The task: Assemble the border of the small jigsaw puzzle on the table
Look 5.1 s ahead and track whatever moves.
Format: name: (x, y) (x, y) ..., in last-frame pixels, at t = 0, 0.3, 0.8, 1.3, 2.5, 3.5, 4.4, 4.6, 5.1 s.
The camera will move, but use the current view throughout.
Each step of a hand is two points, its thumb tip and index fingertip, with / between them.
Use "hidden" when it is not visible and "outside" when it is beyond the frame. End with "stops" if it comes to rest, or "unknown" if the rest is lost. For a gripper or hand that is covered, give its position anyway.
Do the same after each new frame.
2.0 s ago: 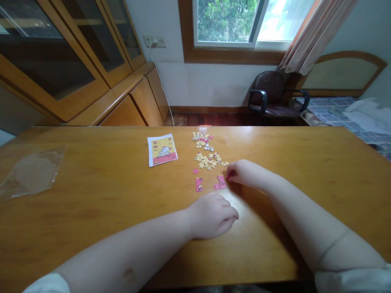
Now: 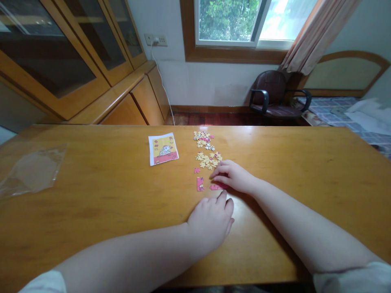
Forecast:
single pink puzzle piece: (197, 170) (197, 170) (197, 170) (197, 170) (197, 171) (195, 171) (204, 175) (204, 176) (205, 181)
left hand: (232, 219)/(229, 204) (225, 213)/(220, 198) (225, 214)/(219, 199) (225, 213)/(220, 196) (197, 171)/(199, 168) (194, 172)/(192, 172) (204, 175)/(202, 175) (203, 175)/(205, 171) (206, 183)/(206, 183)
right hand: (213, 180)/(211, 180) (220, 185)/(217, 179) (221, 188)/(222, 185) (219, 185)/(221, 182) (223, 192)/(223, 182) (216, 168)/(220, 175) (210, 192)/(211, 186) (213, 192)/(213, 189) (207, 187)/(211, 183)

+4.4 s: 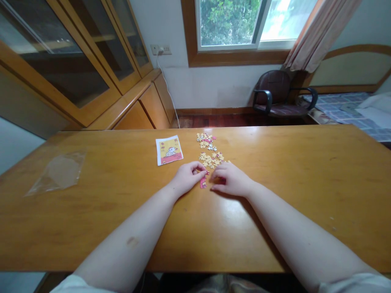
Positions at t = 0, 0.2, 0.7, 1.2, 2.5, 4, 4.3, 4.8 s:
left hand: (206, 173)/(205, 173) (205, 173)/(207, 170) (208, 180)/(209, 181) (207, 175)/(206, 174) (204, 185)/(202, 177) (206, 185)/(204, 179) (208, 185)/(207, 183) (207, 184)/(206, 182)
right hand: (212, 189)/(213, 183) (215, 189)/(215, 186) (209, 184)/(213, 181) (208, 182)/(212, 178) (211, 185)/(212, 184) stops

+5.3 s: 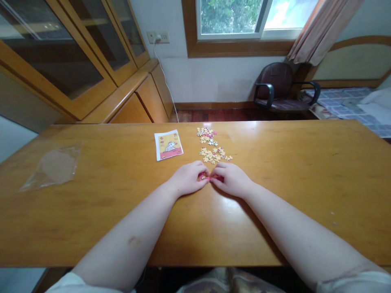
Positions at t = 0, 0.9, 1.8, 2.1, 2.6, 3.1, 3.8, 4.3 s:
pink L-shaped puzzle section: (216, 177) (214, 181) (221, 178) (223, 179) (225, 185) stops
pink rectangular puzzle section: (203, 177) (203, 178) (203, 177) (203, 179) (204, 186) stops
single pink puzzle piece: hidden hidden (202, 172) (202, 174) hidden hidden (205, 180) (205, 180)
left hand: (208, 179)/(207, 178) (202, 172)/(201, 171) (206, 183)/(205, 173) (206, 185)/(205, 175) (208, 177)/(207, 175) (207, 177)/(208, 176) (208, 176)/(201, 180) (207, 174)/(201, 180)
right hand: (212, 179)/(213, 179) (212, 183)/(209, 184) (223, 161)/(227, 171) (223, 163)/(227, 173) (222, 164)/(217, 158) (220, 163)/(218, 164) (225, 165)/(220, 164) (230, 158)/(228, 156)

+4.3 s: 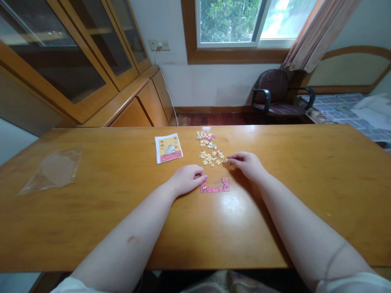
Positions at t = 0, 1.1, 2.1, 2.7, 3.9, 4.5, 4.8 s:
yellow puzzle edge piece: (226, 160) (223, 169) (223, 175) (224, 175) (224, 176) hidden hidden
left hand: (206, 177)/(200, 182) (207, 178)/(200, 183) (207, 178)/(200, 182) (207, 178)/(200, 182) (208, 174)/(208, 159) (210, 178)/(211, 160) (211, 181)/(215, 167)
right hand: (229, 161)/(227, 159) (225, 174)/(219, 169) (225, 178)/(221, 174) (224, 172)/(224, 175) (220, 163)/(216, 155) (215, 171)/(210, 158) (216, 168)/(214, 156)

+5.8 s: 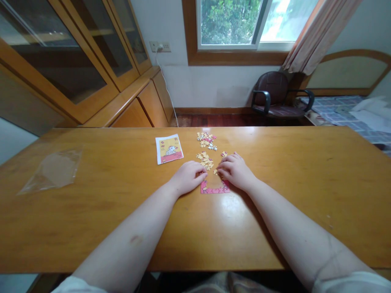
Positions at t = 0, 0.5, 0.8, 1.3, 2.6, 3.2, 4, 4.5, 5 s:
yellow puzzle edge piece: (216, 172) (212, 175) (212, 177) (212, 177) (203, 176) (203, 177) (203, 177) (203, 178) (203, 183)
left hand: (206, 175)/(205, 177) (208, 177)/(205, 181) (207, 177)/(204, 181) (211, 180)/(213, 179) (204, 177)/(205, 177) (203, 177)/(203, 177) (203, 177)/(203, 177) (201, 176)/(201, 177) (203, 180)/(201, 181)
right hand: (217, 172)/(217, 172) (215, 177)/(213, 173) (214, 180)/(213, 177) (213, 179)/(215, 180) (208, 200)/(206, 193) (208, 199)/(205, 192) (208, 200)/(205, 192) (206, 195)/(204, 185) (208, 193)/(208, 189)

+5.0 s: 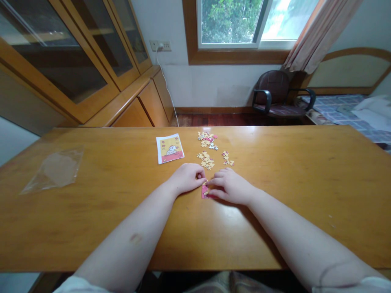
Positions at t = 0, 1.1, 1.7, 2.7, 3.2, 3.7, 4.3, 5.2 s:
left hand: (205, 179)/(203, 181) (207, 177)/(197, 186) (191, 154)/(190, 160) (204, 157)/(207, 154) (204, 159)/(206, 154) (202, 158)/(205, 155) (207, 161)/(208, 153) (211, 174)/(215, 160)
right hand: (209, 193)/(209, 188) (218, 171)/(227, 182) (230, 150)/(237, 159) (222, 152)/(220, 154) (213, 163)/(209, 159) (219, 154)/(217, 157) (223, 152)/(218, 152) (223, 158)/(218, 158)

